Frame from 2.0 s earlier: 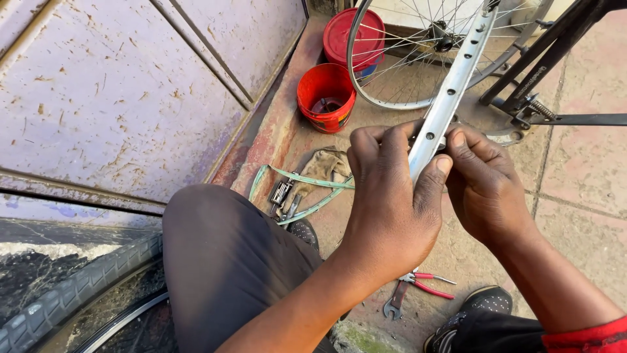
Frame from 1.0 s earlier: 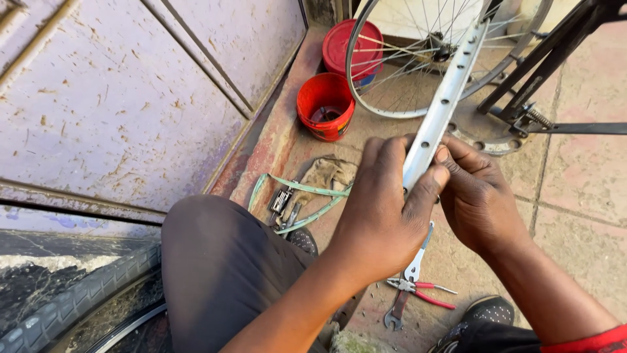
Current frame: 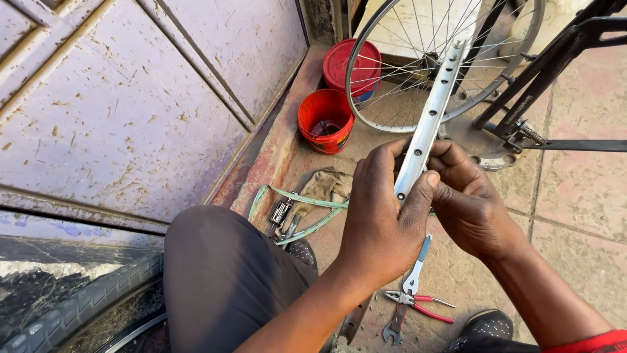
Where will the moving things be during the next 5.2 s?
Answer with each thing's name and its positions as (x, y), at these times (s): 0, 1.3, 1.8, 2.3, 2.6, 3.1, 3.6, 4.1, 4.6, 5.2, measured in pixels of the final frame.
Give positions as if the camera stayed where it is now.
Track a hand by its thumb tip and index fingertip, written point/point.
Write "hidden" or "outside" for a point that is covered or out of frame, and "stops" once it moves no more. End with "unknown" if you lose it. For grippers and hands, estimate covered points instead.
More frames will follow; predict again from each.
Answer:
right hand: (423, 186)/(414, 155) (431, 163)/(422, 147) (435, 156)/(431, 143) (444, 154)/(421, 158) (427, 182)/(414, 152) (449, 149)/(428, 172) (432, 166)/(413, 162) (423, 177)/(411, 151) (429, 166)/(424, 146) (434, 158)/(430, 149)

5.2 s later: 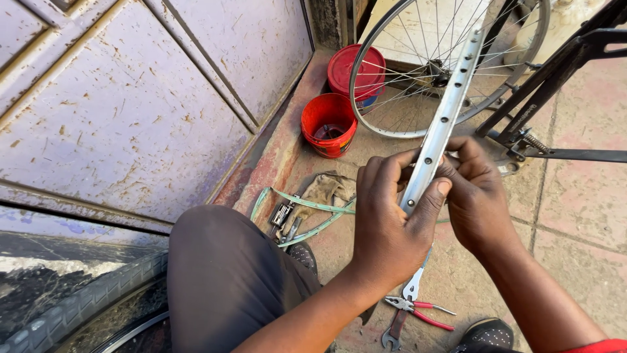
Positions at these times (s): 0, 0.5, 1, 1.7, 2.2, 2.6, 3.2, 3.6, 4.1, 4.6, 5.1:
silver bicycle wheel with loose spokes: (425, 167) (417, 165) (426, 167) (413, 162) (421, 164) (411, 166) (413, 167) (411, 165) (415, 167) (410, 164) (421, 171)
left hand: (443, 186)/(424, 156) (435, 183)/(416, 154) (442, 187)/(424, 154) (431, 180)/(413, 151) (436, 184)/(414, 149) (431, 186)/(412, 155) (432, 184)/(412, 152) (429, 182)/(410, 156) (432, 185)/(414, 152) (426, 183)/(414, 151) (438, 190)/(420, 153)
right hand: (437, 162)/(433, 153) (432, 181)/(423, 147) (438, 162)/(440, 157) (437, 170)/(416, 170) (448, 160)/(427, 170) (426, 184)/(410, 164) (440, 162)/(415, 169) (422, 182)/(410, 160) (441, 154)/(427, 174) (421, 186)/(408, 154) (433, 164)/(431, 164)

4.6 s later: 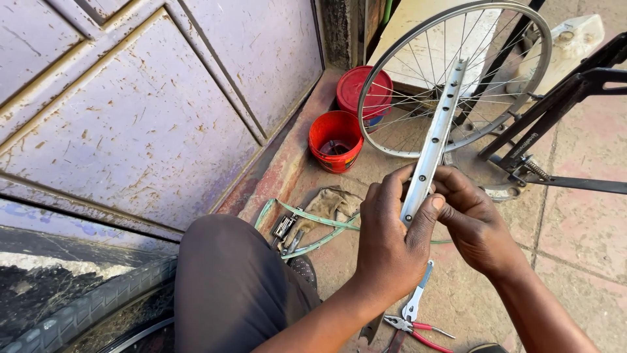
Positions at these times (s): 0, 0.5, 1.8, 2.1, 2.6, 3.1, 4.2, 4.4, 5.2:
silver bicycle wheel with loose spokes: (420, 183) (431, 191) (430, 189) (430, 188) (432, 190) (425, 189) (451, 197) (442, 193) (437, 193)
left hand: (437, 203)/(425, 171) (448, 211)/(431, 174) (448, 210)/(433, 174) (449, 207)/(433, 177) (451, 212)/(437, 181) (446, 206)/(427, 178) (197, 64)/(113, 85) (285, 89)/(230, 76) (90, 48)/outside
right hand: (429, 205)/(417, 174) (441, 184)/(439, 185) (442, 201)/(435, 184) (447, 186)/(427, 195) (442, 188)/(430, 178) (436, 207)/(425, 171) (464, 179)/(471, 175) (457, 178)/(463, 170) (451, 183)/(453, 170)

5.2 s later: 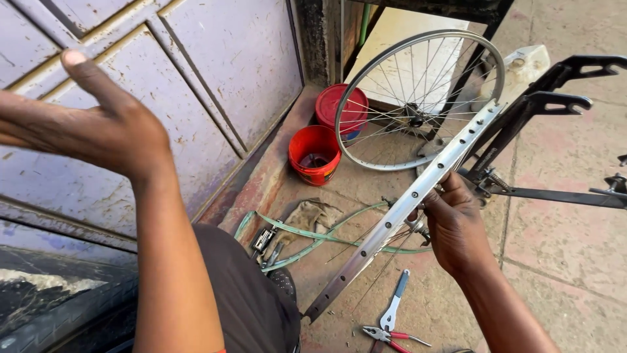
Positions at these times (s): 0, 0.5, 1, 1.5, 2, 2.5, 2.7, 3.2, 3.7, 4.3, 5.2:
silver bicycle wheel with loose spokes: (409, 201) (408, 196) (397, 197) (391, 194) (397, 195) (400, 194) (406, 195) stops
small round metal spoke wrench: hidden (421, 203) (411, 200) (401, 196) (409, 195) (416, 193) (417, 194) (418, 197) hidden hidden hidden
left hand: (77, 73)/outside (415, 212)/(413, 163) (405, 210)/(400, 187) (397, 208)/(393, 188) (403, 209)/(399, 185) (408, 209)/(403, 187) (411, 214)/(408, 195) (410, 211)/(405, 191) (414, 213)/(409, 192) (414, 213)/(408, 195) (413, 213)/(400, 182)
right hand: (421, 191)/(423, 179) (425, 185)/(413, 175) (418, 199)/(408, 182) (401, 207)/(387, 184) (416, 196)/(404, 194) (425, 191)/(409, 201) (416, 192)/(414, 187) (429, 190)/(412, 205) (425, 202)/(411, 182) (437, 184)/(415, 207) (421, 213)/(407, 177)

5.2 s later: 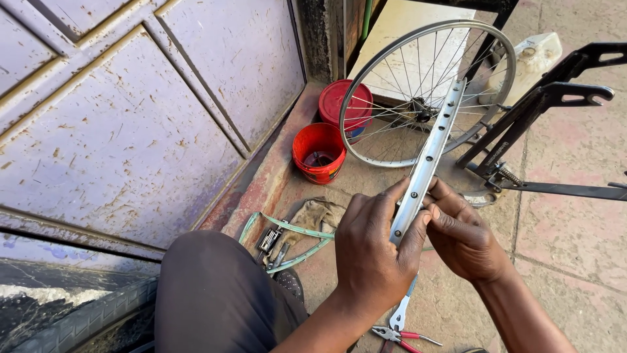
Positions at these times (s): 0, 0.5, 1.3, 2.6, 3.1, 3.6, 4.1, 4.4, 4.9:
silver bicycle wheel with loose spokes: (411, 199) (415, 200) (414, 198) (416, 199) (405, 194) (405, 196) (405, 198) (407, 197) (399, 193)
small round metal spoke wrench: hidden hidden hidden (432, 204) (422, 193) (421, 195) (419, 200) hidden hidden
left hand: (421, 217)/(407, 184) (426, 219)/(410, 182) (423, 218)/(407, 181) (427, 217)/(411, 181) (414, 211)/(399, 176) (413, 213)/(399, 177) (418, 213)/(401, 182) (415, 214)/(400, 179) (407, 209)/(392, 182)
right hand: (428, 215)/(413, 177) (444, 188)/(413, 192) (442, 185)/(408, 200) (434, 190)/(417, 189) (433, 202)/(419, 186) (430, 205)/(415, 188) (423, 209)/(414, 201) (416, 215)/(407, 225) (411, 218)/(401, 213)

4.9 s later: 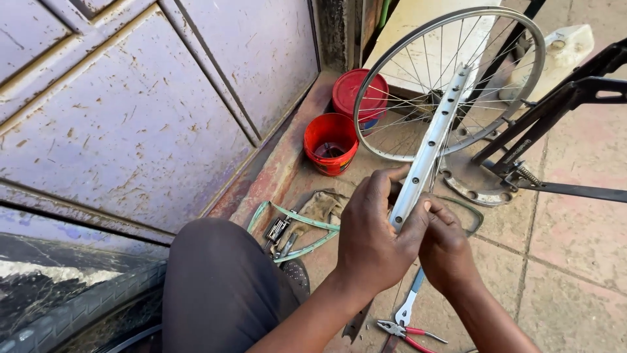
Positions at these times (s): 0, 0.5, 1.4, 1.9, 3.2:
silver bicycle wheel with loose spokes: (411, 188) (412, 199) (398, 189) (399, 188) (401, 197)
left hand: (421, 204)/(407, 176) (419, 227)/(425, 204) (395, 210)/(396, 193) (397, 204)/(393, 192) (410, 216)/(404, 189)
right hand: (422, 215)/(411, 209) (421, 212)/(404, 202) (394, 218)/(410, 184) (402, 213)/(425, 182) (403, 216)/(393, 192)

